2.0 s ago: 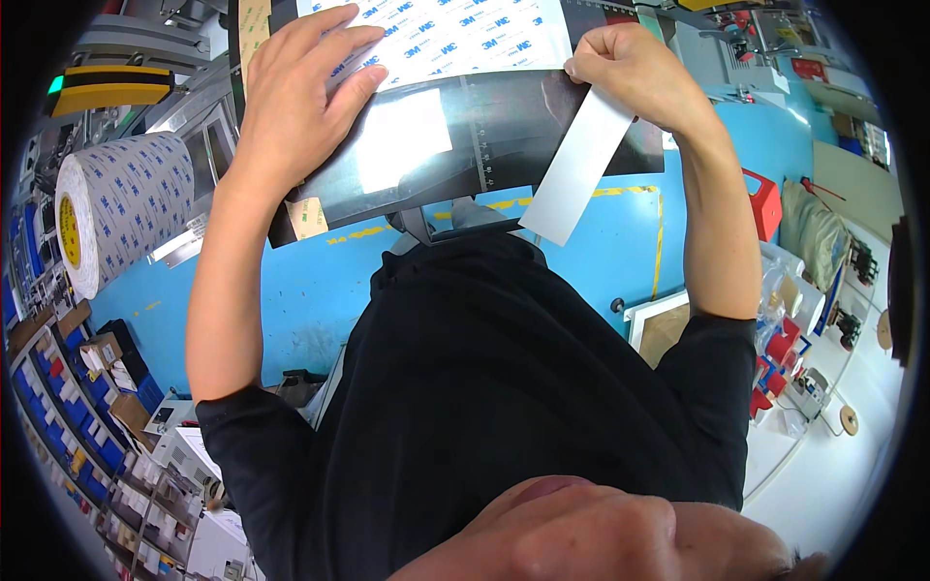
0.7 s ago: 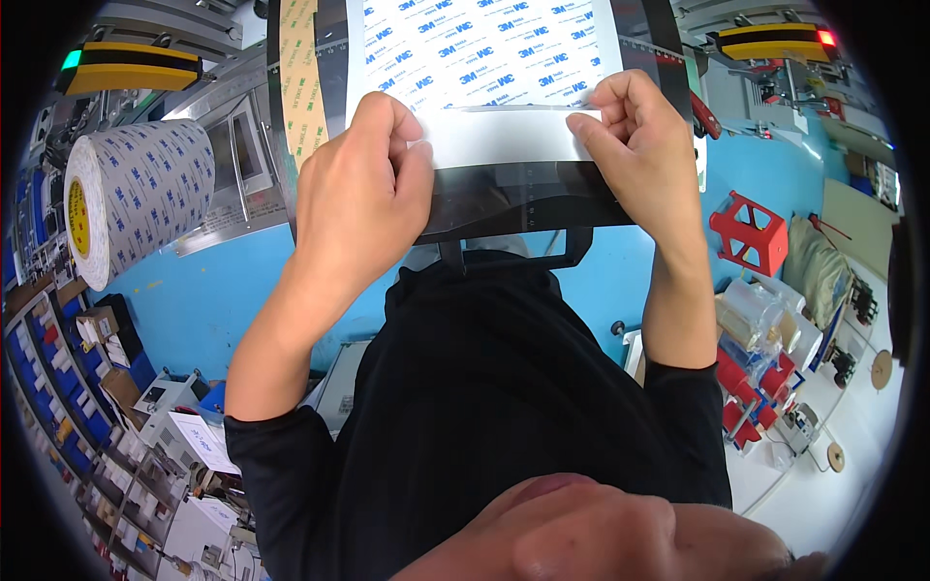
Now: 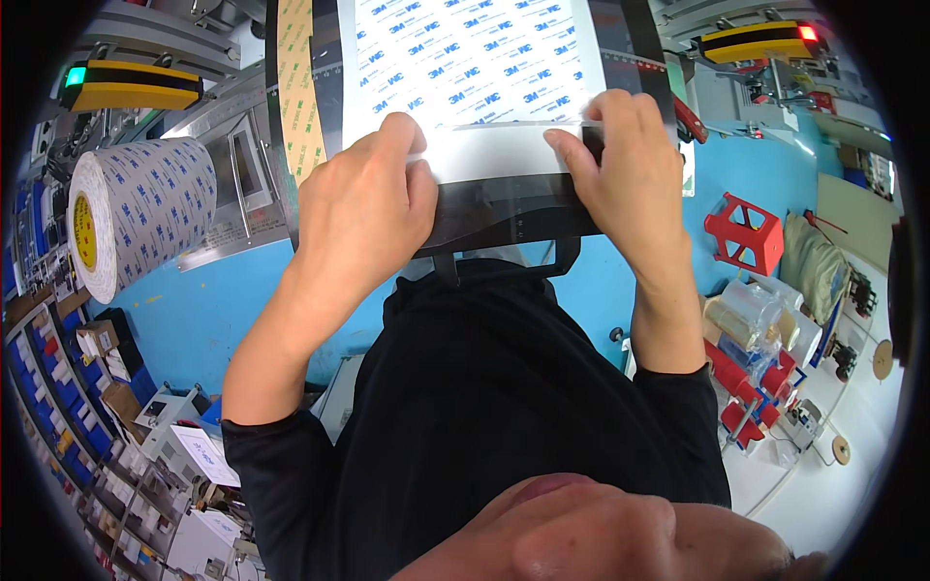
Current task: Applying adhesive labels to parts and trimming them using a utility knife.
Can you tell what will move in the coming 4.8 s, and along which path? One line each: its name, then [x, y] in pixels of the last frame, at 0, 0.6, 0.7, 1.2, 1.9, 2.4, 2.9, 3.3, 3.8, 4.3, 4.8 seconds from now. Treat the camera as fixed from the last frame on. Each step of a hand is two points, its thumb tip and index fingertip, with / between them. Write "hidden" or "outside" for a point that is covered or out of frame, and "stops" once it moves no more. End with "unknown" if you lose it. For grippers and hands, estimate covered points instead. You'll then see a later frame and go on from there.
white rectangular strip: [497, 151] [566, 179] [569, 187] [525, 340] stops
black sliding tray with handle: [472, 109] [472, 109] [472, 109] [489, 88] [474, 45] outside outside outside outside stops
left hand: [413, 164]/[405, 160] [446, 183]/[444, 144] [449, 185]/[443, 144] [484, 318]/[477, 310] [505, 217]/[476, 232] [475, 252]/[441, 203] [371, 344]/[346, 327] [384, 309]/[361, 287] [464, 149]/[449, 118] stops
right hand: [563, 135]/[595, 125] [580, 144]/[581, 119] [582, 142]/[584, 116] [484, 281]/[493, 270] [442, 187]/[489, 193] [408, 18]/[454, 21] outside outside [700, 154]/[701, 152] [685, 152]/[679, 157] [689, 156]/[682, 155]

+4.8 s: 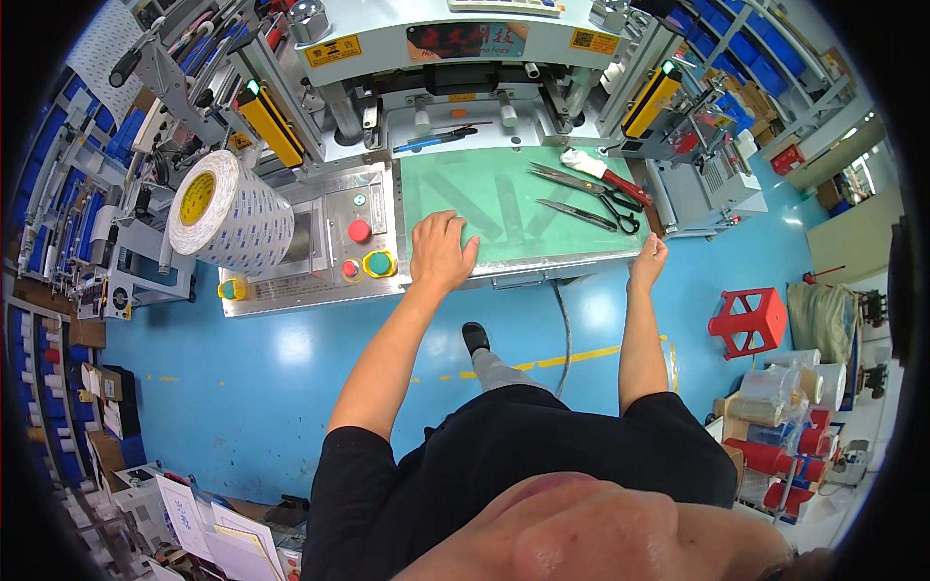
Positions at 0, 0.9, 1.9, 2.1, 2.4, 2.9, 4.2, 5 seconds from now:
3M printed adhesive sheet: [460, 82] [460, 82] [460, 82] [460, 82] [442, 91] [426, 84] [435, 123] [440, 112]
black sliding tray with handle: [459, 77] [460, 69] [472, 129] [473, 150] [475, 160] stops
left hand: [474, 240]/[462, 221] [474, 115]/[463, 89] [490, 223]/[488, 214] [501, 268]/[499, 255] [516, 276]/[514, 243] [472, 201]/[488, 191] [466, 210]/[479, 192] [431, 198]/[440, 178]
right hand: [652, 233]/[650, 237] [651, 239]/[649, 242] [649, 209]/[654, 206] [569, 150]/[577, 133] [526, 135]/[538, 123] [544, 169]/[538, 151] [548, 191]/[544, 154] [562, 183]/[562, 146]

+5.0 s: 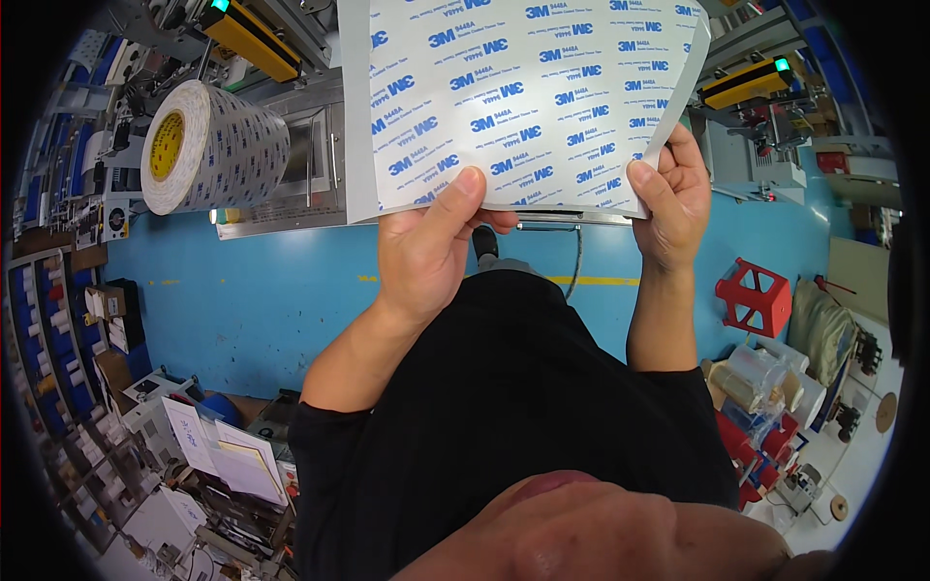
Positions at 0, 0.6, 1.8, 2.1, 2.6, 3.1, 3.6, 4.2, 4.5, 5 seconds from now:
3M printed adhesive sheet: [516, 94] [480, 149] [500, 92] [523, 71] [550, 80] [552, 78] [518, 140] [529, 39] [532, 44] [533, 46]
left hand: [467, 171]/[481, 133] [324, 101]/[354, 70] [483, 85]/[499, 101] [547, 123]/[542, 129] [528, 131]/[524, 136] [523, 125]/[521, 135] [423, 16]/[449, 34] [457, 56]/[452, 32] [463, 69]/[458, 36] unknown
right hand: [637, 165]/[643, 112] [627, 192]/[613, 139] [527, 111]/[528, 92] [561, 113]/[551, 106] [600, 114]/[577, 115] [623, 131]/[557, 111] [618, 90]/[627, 33] [599, 31]/[602, 30] [598, 56]/[603, 47] [603, 69]/[608, 62]

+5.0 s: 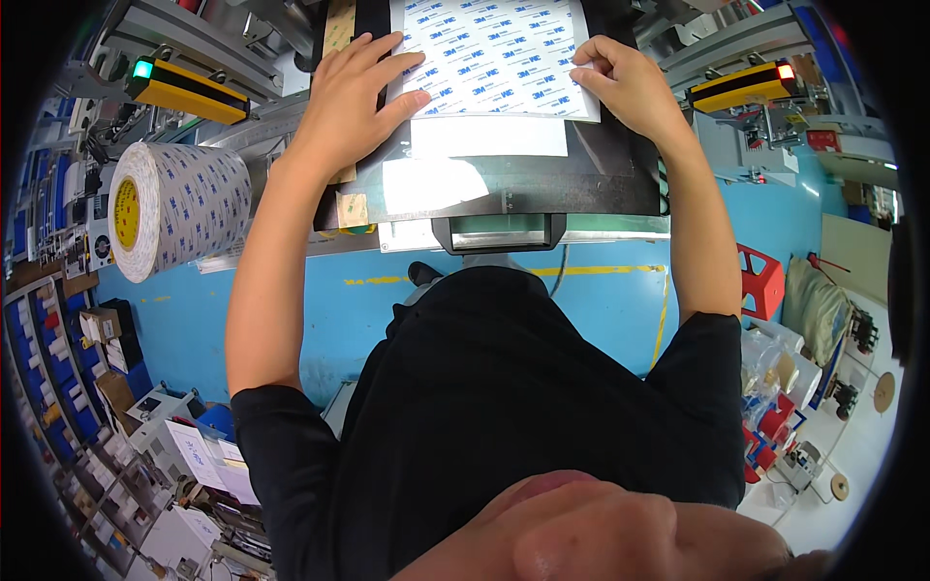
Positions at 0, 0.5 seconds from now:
3M printed adhesive sheet: [494, 55] [469, 52]
right hand: [577, 74]/[582, 64] [604, 68]/[610, 54]

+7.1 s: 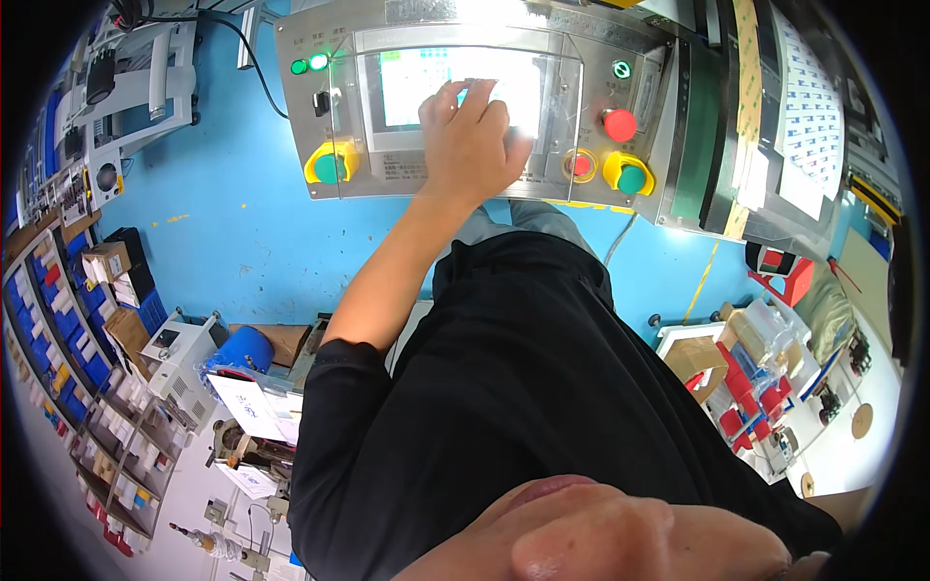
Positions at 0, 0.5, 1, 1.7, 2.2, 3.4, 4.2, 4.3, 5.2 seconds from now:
black sliding tray with handle: [785, 138] [785, 138] [785, 138] [786, 137] [805, 126] outside [781, 7] stops
left hand: [518, 130]/[494, 140] [529, 238]/[507, 238] [607, 283]/[595, 268] [735, 244]/[727, 232] [747, 231]/[723, 217] [713, 188]/[709, 168] stops

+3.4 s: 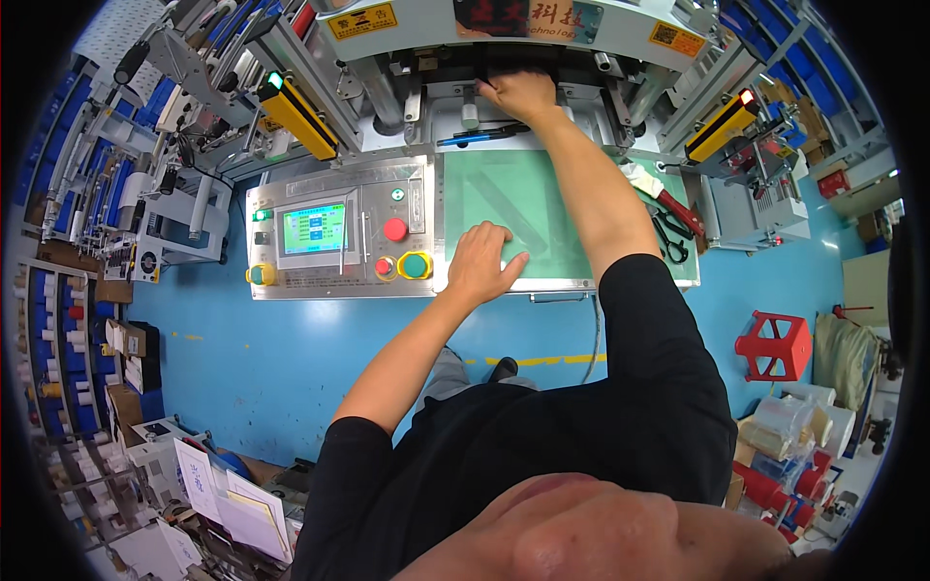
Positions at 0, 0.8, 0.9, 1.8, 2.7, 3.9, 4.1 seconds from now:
black sliding tray with handle: [501, 61] [510, 68] [510, 68] [510, 68] [519, 65] [530, 164] [527, 160]
left hand: [522, 256]/[506, 240] [535, 254]/[519, 234] [535, 255]/[519, 234] [528, 254]/[513, 238] [534, 121]/[530, 95] [564, 305]/[560, 287] [567, 300]/[558, 290]
right hand: [476, 85]/[495, 86] [712, 243]/[718, 250] [701, 248]/[706, 253] [706, 253]/[703, 259] [701, 255]/[699, 260] [707, 262]/[707, 260] [723, 257]/[723, 258]

